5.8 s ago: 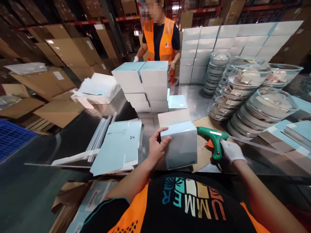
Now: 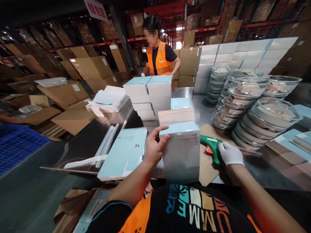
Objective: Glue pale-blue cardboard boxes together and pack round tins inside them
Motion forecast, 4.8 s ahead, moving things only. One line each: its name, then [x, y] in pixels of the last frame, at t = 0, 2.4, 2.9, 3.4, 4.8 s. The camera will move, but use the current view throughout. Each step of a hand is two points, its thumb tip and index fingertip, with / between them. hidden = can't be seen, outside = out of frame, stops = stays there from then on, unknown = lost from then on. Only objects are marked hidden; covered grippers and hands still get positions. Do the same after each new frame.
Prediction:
pale-blue cardboard box: [180, 149] [185, 138] [191, 147] [183, 152] [182, 146]
green hot glue gun: hidden [208, 151] [208, 151] [208, 151] [194, 145]
round clear tin: [277, 112] hidden [189, 140] hidden hidden
left hand: [169, 135]/[168, 129] [171, 156]/[162, 142] [179, 169]/[172, 151] [175, 161]/[172, 149] [175, 147]/[170, 138]

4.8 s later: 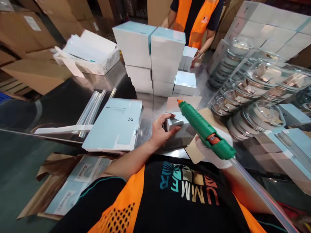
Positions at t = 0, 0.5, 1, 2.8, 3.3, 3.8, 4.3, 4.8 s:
pale-blue cardboard box: [181, 126] [180, 128] [177, 128] [191, 72] stops
pale-blue cardboard box: [115, 124] [115, 124] [115, 124] [121, 126] [138, 107] [190, 129] [196, 121] [192, 143]
green hot glue gun: [205, 129] [223, 122] [210, 130] [247, 138] stops
left hand: [180, 127]/[174, 117] [177, 125]/[171, 116] [170, 120]/[168, 113] [114, 116]/[104, 118] [125, 104]/[125, 107] [190, 126]/[182, 106] [179, 128]/[178, 131] [179, 144]/[187, 144]
right hand: [191, 136]/[197, 137] [210, 126]/[209, 128] [213, 120]/[211, 121] [203, 67]/[200, 71] unknown

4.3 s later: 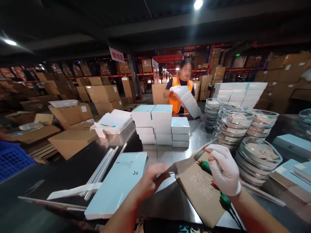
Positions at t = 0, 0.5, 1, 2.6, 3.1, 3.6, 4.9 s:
pale-blue cardboard box: [182, 166] [190, 192] [178, 165] [176, 172] [177, 169] [178, 178] [186, 178]
green hot glue gun: [208, 168] [208, 168] [208, 168] hidden hidden [212, 175] [220, 175]
left hand: [171, 175]/[172, 179] [176, 195]/[185, 194] [176, 179]/[157, 150] [172, 167]/[164, 156] [179, 173]/[170, 160] [171, 167]/[164, 157] [187, 190]/[192, 172]

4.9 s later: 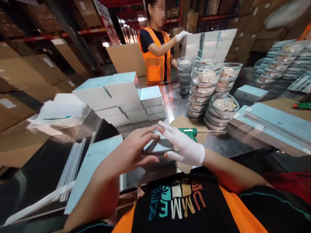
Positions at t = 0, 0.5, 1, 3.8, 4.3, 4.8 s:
pale-blue cardboard box: [159, 148] [116, 94] [163, 126] [148, 147] [151, 148] [143, 152]
left hand: [160, 158]/[163, 141] [128, 129]/[115, 119] [153, 148]/[141, 134] [140, 143]/[138, 137] [147, 151]/[144, 144] [145, 156]/[144, 150]
right hand: [164, 155]/[155, 130] [226, 107]/[227, 109] unknown

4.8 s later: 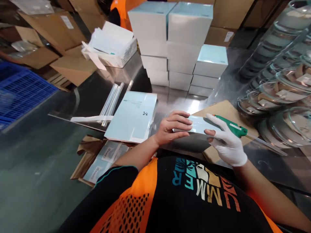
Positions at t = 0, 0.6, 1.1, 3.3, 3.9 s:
pale-blue cardboard box: [195, 132] [199, 123] hidden [257, 41] [257, 41]
pale-blue cardboard box: [133, 116] [133, 116] [138, 119] [210, 127] [195, 124]
left hand: [189, 135]/[193, 129] [177, 137]/[173, 102] [132, 112]/[123, 111] [192, 137]/[186, 111] [181, 123]/[170, 106]
right hand: [208, 137]/[205, 132] [206, 126]/[217, 111] unknown

